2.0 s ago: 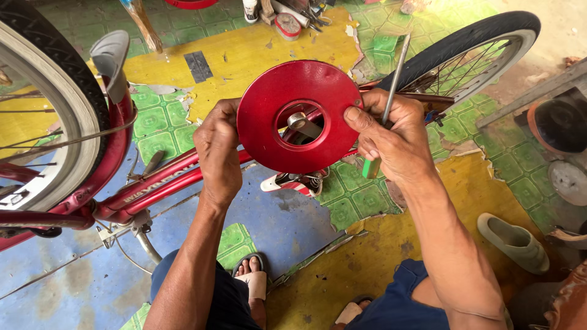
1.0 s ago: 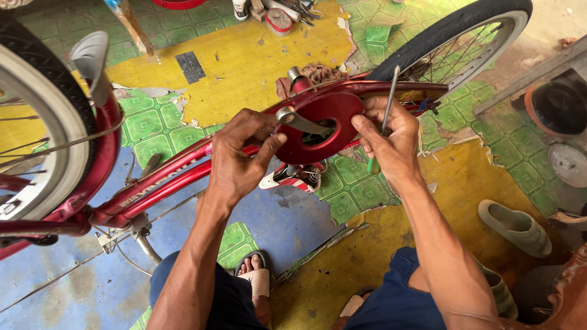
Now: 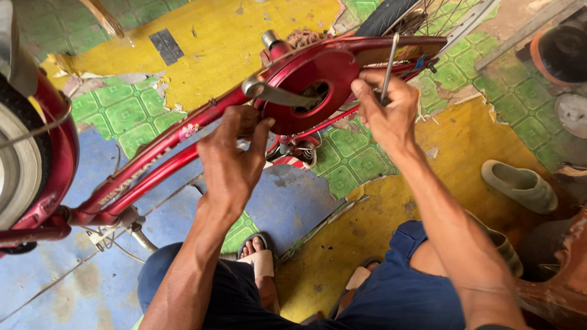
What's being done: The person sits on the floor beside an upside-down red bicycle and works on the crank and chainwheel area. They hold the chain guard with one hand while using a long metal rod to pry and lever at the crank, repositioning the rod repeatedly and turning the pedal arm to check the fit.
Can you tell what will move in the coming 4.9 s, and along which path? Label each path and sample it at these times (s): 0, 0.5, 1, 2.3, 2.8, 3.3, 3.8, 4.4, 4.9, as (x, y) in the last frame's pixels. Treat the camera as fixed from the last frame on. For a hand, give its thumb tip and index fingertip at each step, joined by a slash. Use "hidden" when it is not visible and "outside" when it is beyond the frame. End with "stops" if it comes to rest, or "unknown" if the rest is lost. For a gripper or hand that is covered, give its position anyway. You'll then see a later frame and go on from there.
green-handled screwdriver: (384, 90) (394, 84) (387, 87) (349, 118) (357, 114) (361, 113) (348, 115) (349, 112) (349, 117)
left hand: (266, 119)/(256, 113) (278, 130)/(276, 131) (273, 133)/(270, 126) (266, 122)/(270, 106) (272, 125)/(276, 118) (277, 131)/(275, 120) (269, 126)/(273, 118) (271, 124)/(280, 120) (270, 124)/(278, 123)
right hand: (356, 85)/(355, 80) (366, 76)/(364, 71) (359, 80)/(359, 76) (326, 113)/(324, 111) (334, 106)/(333, 105) (338, 105)/(339, 106) (324, 109)/(322, 113) (325, 105)/(322, 109) (327, 109)/(324, 110)

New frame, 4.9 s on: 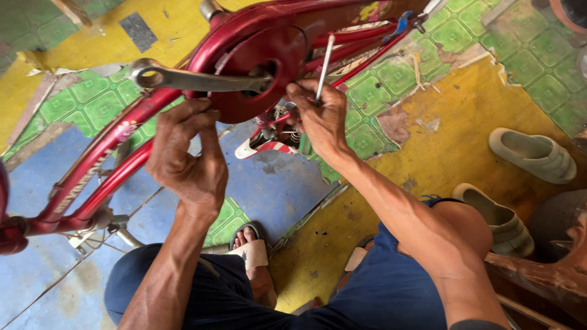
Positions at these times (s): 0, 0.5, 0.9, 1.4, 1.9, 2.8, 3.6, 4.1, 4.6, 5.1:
round red chain guard cover: (257, 75) (258, 77) (259, 75) (259, 76) (259, 77) (260, 76) (262, 78) (257, 83) stops
green-handled screwdriver: (318, 96) (318, 100) (321, 96) (318, 99) (314, 105) (310, 107) (318, 99) stops
left hand: (208, 116)/(214, 114) (208, 120)/(214, 115) (206, 121)/(213, 114) (209, 123)/(217, 117) (205, 122)/(213, 121) (207, 128)/(213, 125) (209, 126)/(217, 121) (203, 121)/(207, 110) (197, 126)/(203, 107) (201, 127)/(204, 110)
right hand: (291, 89)/(290, 90) (291, 93)/(292, 97) (293, 87)/(293, 92) (288, 92)/(292, 92) (280, 100)/(291, 90) (279, 99)/(290, 93) (288, 91)/(295, 89) stops

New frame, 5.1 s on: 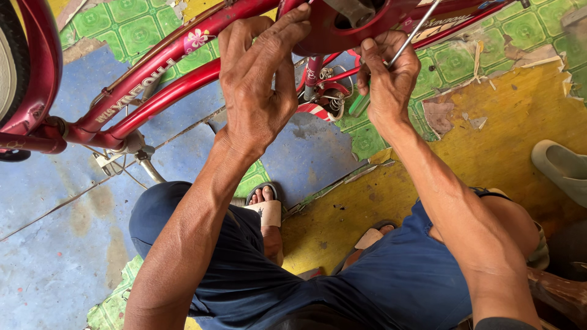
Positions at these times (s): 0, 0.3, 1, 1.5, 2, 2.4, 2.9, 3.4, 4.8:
round red chain guard cover: (349, 20) (348, 16) (361, 6) (355, 6) (358, 6) (356, 5) (356, 0) outside outside
green-handled screwdriver: (396, 57) (394, 56) (392, 56) (396, 53) (400, 48) (403, 47) (403, 45) (400, 48) (414, 40)
left hand: (287, 48)/(304, 24) (285, 56)/(305, 22) (299, 37)/outside (304, 29)/outside (315, 1)/outside (312, 6)/outside outside (348, 57)/(344, 25) (315, 45)/(332, 21)
right hand: (368, 40)/(372, 44) (366, 40)/(370, 44) (363, 41)/(367, 47) (376, 33)/(365, 48) (384, 27)/(368, 47) (395, 22)/(372, 57) (387, 22)/(370, 51) (380, 29)/(366, 45) (389, 19)/(386, 25)

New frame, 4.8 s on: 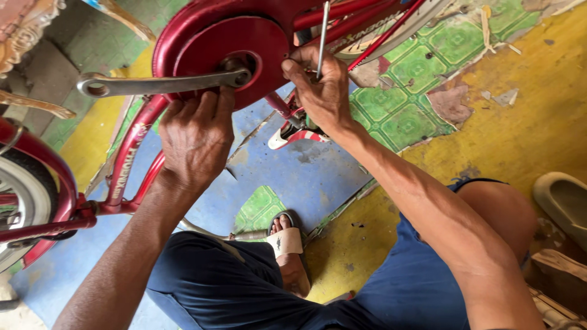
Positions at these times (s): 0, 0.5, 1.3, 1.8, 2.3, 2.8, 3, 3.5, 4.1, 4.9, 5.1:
left hand: (218, 109)/(222, 87) (218, 112)/(224, 80) (231, 96)/(228, 88) (232, 97)/(229, 84) (232, 103)/(229, 79) (234, 101)/(230, 84) (234, 102)/(231, 82) (223, 106)/(225, 78) (227, 105)/(230, 80) (230, 103)/(229, 80) (232, 103)/(230, 77)

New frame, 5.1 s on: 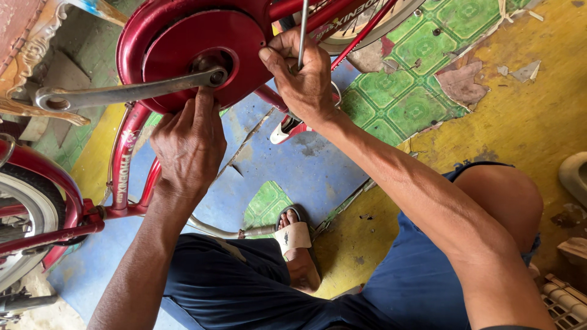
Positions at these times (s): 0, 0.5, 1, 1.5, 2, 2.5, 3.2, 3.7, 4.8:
round red chain guard cover: (205, 62) (204, 60) (206, 66) (208, 63) (209, 66) (210, 63) (206, 62) (204, 66) (198, 81)
green-handled screwdriver: (301, 57) (301, 55) (300, 65) (300, 59) (295, 60) (297, 57) (309, 58) (314, 47) (313, 48)
left hand: (212, 103)/(206, 77) (214, 104)/(207, 78) (215, 108)/(205, 78) (205, 107)/(203, 80) (209, 110)/(205, 86) (208, 112)/(206, 89) (211, 105)/(202, 78) (214, 107)/(202, 82) (214, 111)/(200, 95)
right hand: (265, 50)/(274, 55) (262, 44)/(271, 53) (265, 57)/(274, 64) (262, 51)/(275, 56) (260, 55)/(273, 50) (253, 44)/(278, 60) (264, 57)/(277, 54) (268, 48)/(274, 39) (274, 63)/(272, 42)

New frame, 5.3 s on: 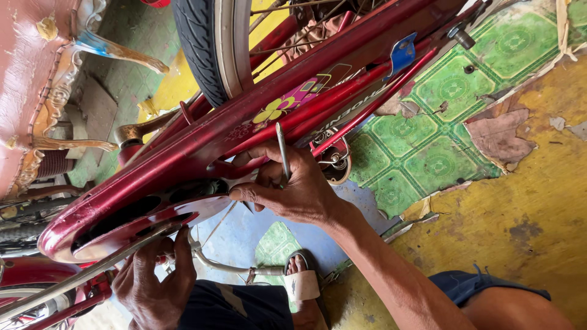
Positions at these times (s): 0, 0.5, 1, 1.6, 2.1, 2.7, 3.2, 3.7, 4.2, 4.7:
round red chain guard cover: (154, 226) (155, 221) (158, 220) (158, 219) (162, 211) (166, 210) (167, 210) (169, 210) (161, 213) (161, 211)
green-handled screwdriver: (286, 169) (285, 170) (288, 167) (287, 170) (281, 185) (261, 253) (264, 259) (258, 266) (259, 261) (268, 244)
left hand: (184, 233)/(163, 224) (183, 230)/(162, 221) (184, 229)/(165, 220) (184, 226)/(167, 217) (180, 225)/(158, 213) (170, 235)/(159, 225) (173, 236)/(159, 226) (181, 234)/(167, 221) (171, 235)/(159, 226) (167, 235)/(154, 230)
right hand: (236, 196)/(237, 167) (232, 186)/(237, 169) (235, 185)/(239, 167) (236, 182)/(240, 165) (234, 181)/(244, 161) (231, 237)/(228, 184) (235, 235)/(221, 186) (231, 243)/(217, 194) (231, 242)/(218, 191) (243, 226)/(233, 200)

